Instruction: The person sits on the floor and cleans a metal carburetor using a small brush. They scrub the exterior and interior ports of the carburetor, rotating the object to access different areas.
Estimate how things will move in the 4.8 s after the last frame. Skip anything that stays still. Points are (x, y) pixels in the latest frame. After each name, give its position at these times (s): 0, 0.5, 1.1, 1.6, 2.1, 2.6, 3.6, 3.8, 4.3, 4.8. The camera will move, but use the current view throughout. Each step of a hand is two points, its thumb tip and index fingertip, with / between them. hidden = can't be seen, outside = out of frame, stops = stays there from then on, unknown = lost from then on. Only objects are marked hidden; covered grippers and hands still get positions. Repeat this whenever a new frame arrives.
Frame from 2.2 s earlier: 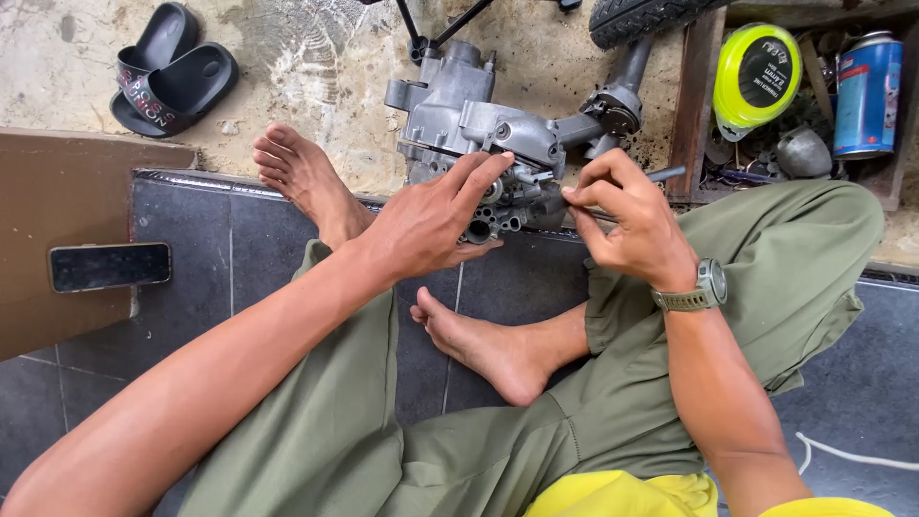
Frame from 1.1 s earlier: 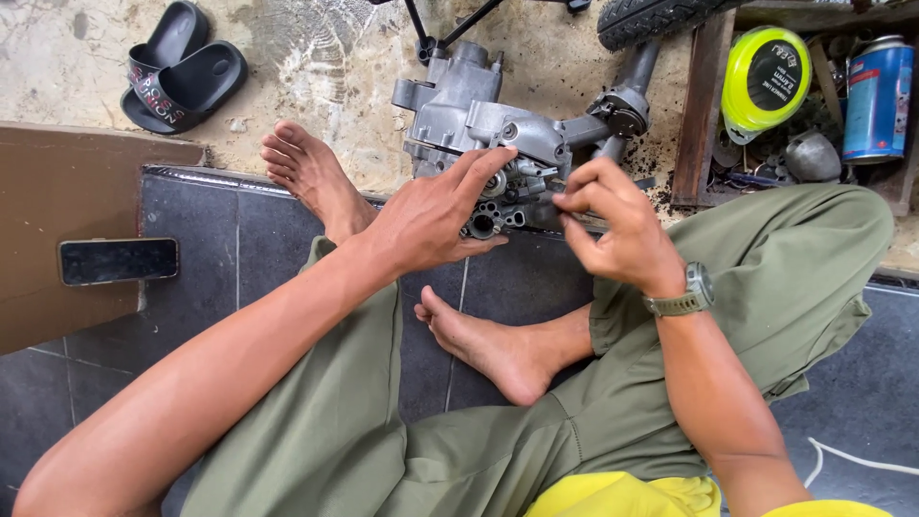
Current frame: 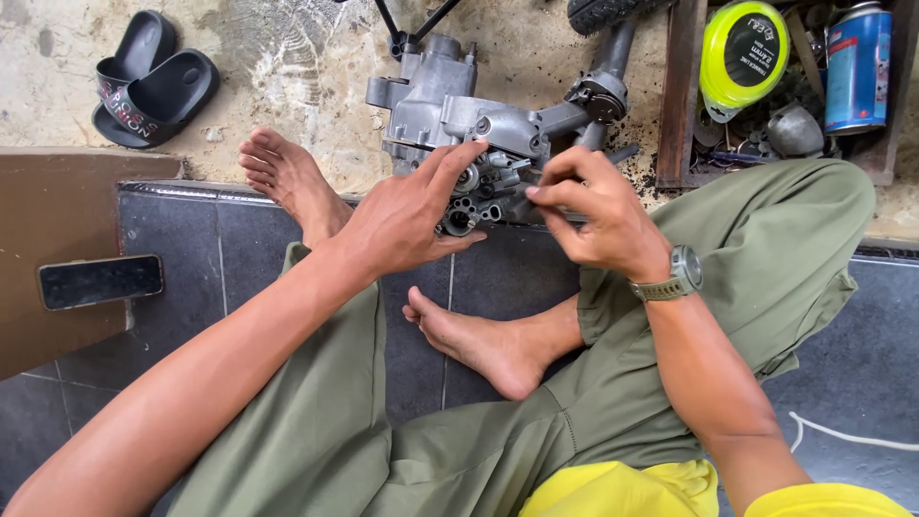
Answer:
metal carburetor: (481, 191) (485, 190) (482, 187) (481, 188) (480, 187) (457, 177) (404, 149) (416, 152) (437, 168) (461, 177)
small black brush: (589, 172) (596, 158) (578, 163) (575, 168) (564, 155) (606, 122) (698, 87) (685, 85) (624, 97) (749, 54)
curved metal engine cover: (492, 125) (492, 125) (492, 125) (492, 125) (535, 129) (542, 133) (641, 88) (638, 85) (598, 100) (718, 67)
left hand: (478, 239)/(485, 143) (476, 240)/(484, 142) (480, 240)/(479, 141) (480, 238)/(480, 139) (481, 237)/(481, 137) (465, 220)/(448, 126) (414, 166)/(374, 103) (429, 176)/(391, 104) (455, 199)/(427, 120) (471, 214)/(453, 128)
right hand: (537, 205)/(532, 202) (549, 186)/(541, 180) (547, 181)/(541, 176) (543, 182)/(535, 179) (566, 161)/(563, 151) (592, 135)/(603, 111) (643, 95)/(663, 83) (635, 91)/(655, 79) (579, 116)/(612, 101) (704, 86)/(754, 60)

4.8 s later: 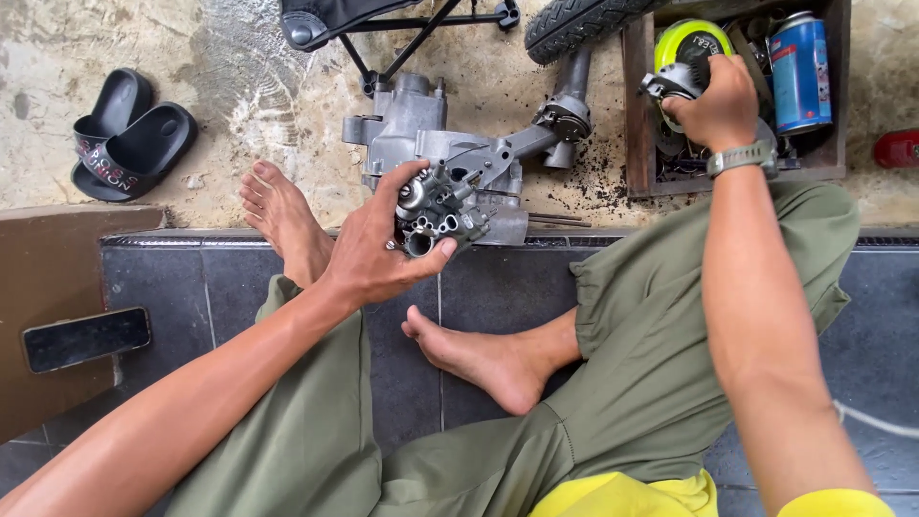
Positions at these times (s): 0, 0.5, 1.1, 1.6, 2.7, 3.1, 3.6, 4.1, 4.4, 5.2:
metal carburetor: (437, 210) (460, 203) (457, 205) (458, 208) (452, 212) (452, 211) (451, 211) (450, 212) (450, 214) (454, 220)
small black brush: (698, 69) (690, 93) (617, 112) (548, 190) (532, 201) (543, 181) (535, 188) (539, 189) (542, 186) (541, 200)
curved metal engine cover: (671, 83) (664, 112) (693, 145) stops
left hand: (449, 244)/(425, 165) (469, 242)/(447, 161) (469, 241)/(444, 160) (467, 249)/(447, 164) (462, 254)/(441, 168) (463, 255)/(439, 169) (464, 257)/(439, 170) (463, 259)/(436, 170) (462, 257)/(436, 169) (465, 261)/(444, 181)
right hand: (661, 101)/(703, 74) (672, 130)/(693, 93) (618, 130)/(615, 121) (555, 196)/(544, 168) (519, 208)/(517, 205) (528, 187)/(524, 183) (522, 198)/(517, 192) (533, 195)/(525, 192) (530, 192)/(527, 187) (527, 214)/(519, 199)

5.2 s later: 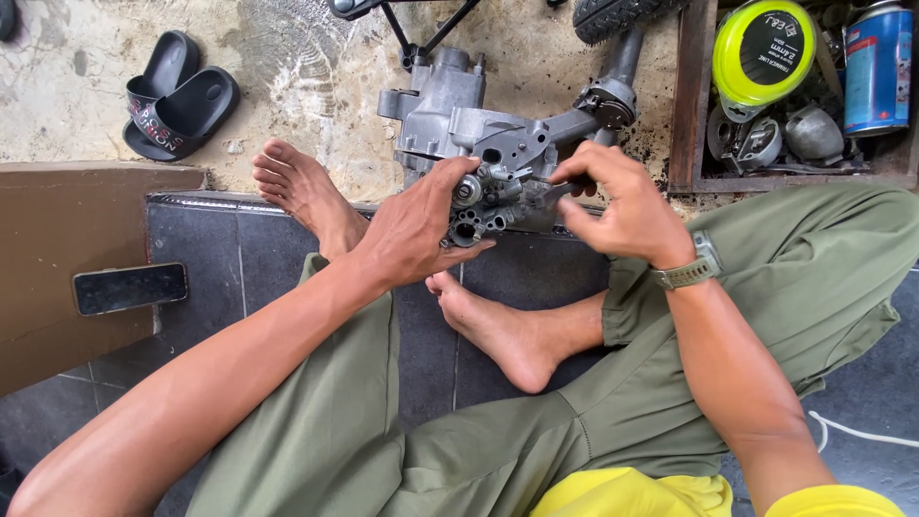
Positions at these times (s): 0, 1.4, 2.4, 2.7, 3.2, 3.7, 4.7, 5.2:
metal carburetor: (482, 201) (484, 212) (506, 231) (488, 197) (486, 229) (481, 242) (477, 249) (474, 250)
small black brush: (574, 187) (555, 212) (573, 204) (572, 211) (565, 238) (563, 239) (567, 250) (580, 259)
left hand: (490, 243)/(476, 159) (488, 244)/(487, 170) (501, 264)/(517, 193) (500, 226)/(467, 133) (478, 197)/(491, 224) (476, 190)/(504, 259) (483, 189)/(502, 257) (472, 183)/(508, 255)
right hand: (559, 200)/(551, 184) (536, 208)/(545, 212) (549, 217)/(561, 228) (553, 201)/(548, 212) (546, 215)/(545, 224) (545, 220)/(543, 227) (542, 232)/(545, 244) (536, 232)/(545, 243)

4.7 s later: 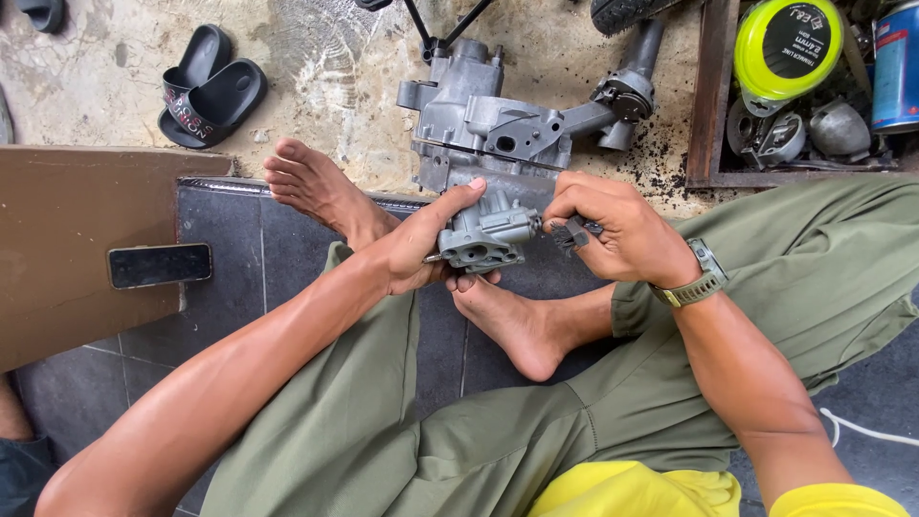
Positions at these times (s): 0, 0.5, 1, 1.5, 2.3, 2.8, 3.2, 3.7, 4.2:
metal carburetor: (485, 233) (483, 233) (486, 235) (469, 222) (481, 236) (477, 248) (479, 237) (477, 241) (492, 207)
small black brush: (573, 234) (586, 244) (596, 227) (613, 214) (588, 239) (591, 240) (588, 241) (589, 241) (609, 206)
left hand: (493, 173)/(510, 243) (482, 167)/(516, 240) (489, 169)/(517, 240) (460, 161)/(505, 230) (481, 174)/(514, 253) (478, 189)/(503, 265) (479, 177)/(513, 253) (477, 177)/(510, 258) (501, 180)/(495, 157)
right hand: (549, 216)/(552, 229) (544, 216)/(552, 228) (542, 212)/(550, 228) (562, 193)/(570, 213) (544, 218)/(556, 239) (550, 231)/(561, 246) (537, 221)/(552, 241) (541, 226)/(544, 245) (551, 199)/(553, 216)

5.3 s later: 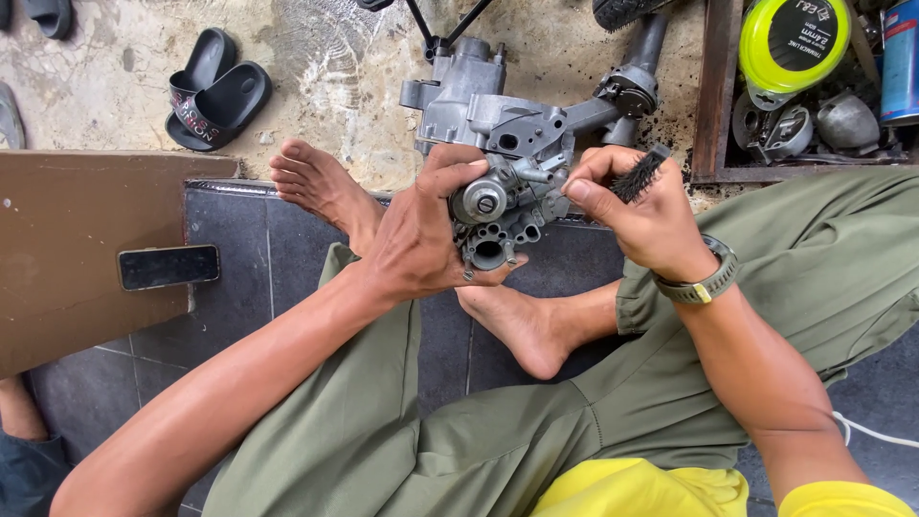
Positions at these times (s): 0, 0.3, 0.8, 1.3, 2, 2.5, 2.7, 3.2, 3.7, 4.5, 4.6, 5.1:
small black brush: (636, 175) (625, 182) (602, 210) (625, 190) (601, 211) (624, 200) (615, 199) (618, 182) (633, 184) (603, 192) (602, 201) (597, 216)
right hand: (569, 184)/(570, 194) (556, 190)/(560, 201) (542, 191)/(549, 201) (560, 185)/(568, 202) (549, 196)/(556, 208) (567, 186)/(572, 197) (561, 185)/(563, 195) (560, 182)/(565, 200) (562, 180)/(564, 192) (541, 188)/(550, 207) (540, 190)/(545, 202) (551, 180)/(553, 191)

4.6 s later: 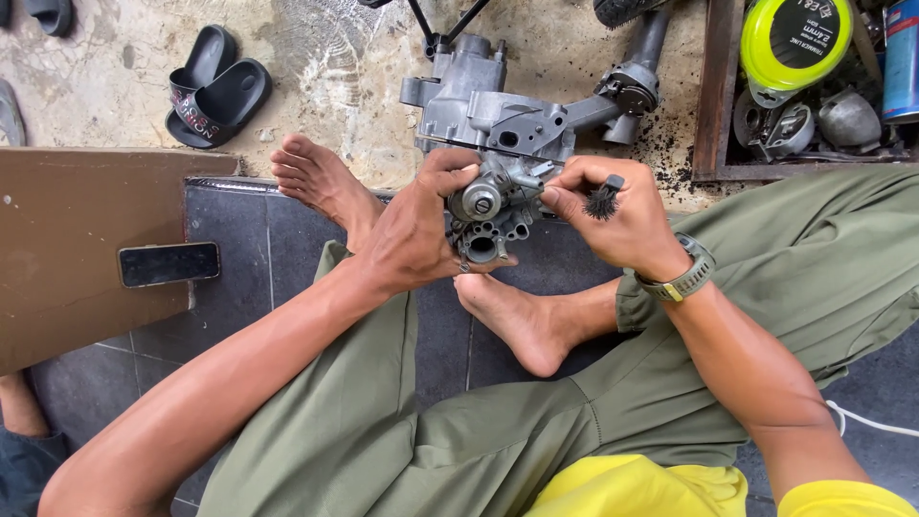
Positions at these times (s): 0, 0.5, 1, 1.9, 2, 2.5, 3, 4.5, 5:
metal carburetor: (494, 208) (492, 202) (493, 202) (499, 174) (498, 174) (494, 171) (497, 172) (538, 125) (539, 122)
small black brush: (603, 198) (598, 212) (586, 210) (593, 168) (578, 180) (592, 165) (574, 175) (593, 150) (589, 148)
left hand: (510, 254)/(474, 167) (507, 245)/(465, 161) (509, 246)/(470, 164) (506, 213)/(477, 144) (505, 212)/(476, 143) (504, 211)/(471, 141) (507, 211)/(474, 140) (523, 167)/(532, 91) (526, 168)/(532, 90)
right hand: (541, 187)/(546, 199) (552, 176)/(554, 188) (543, 174)/(546, 188) (564, 155)/(561, 163) (550, 169)/(548, 176) (565, 155)/(564, 162) (547, 162)/(548, 169) (572, 136)/(579, 144) (571, 140)/(575, 145)

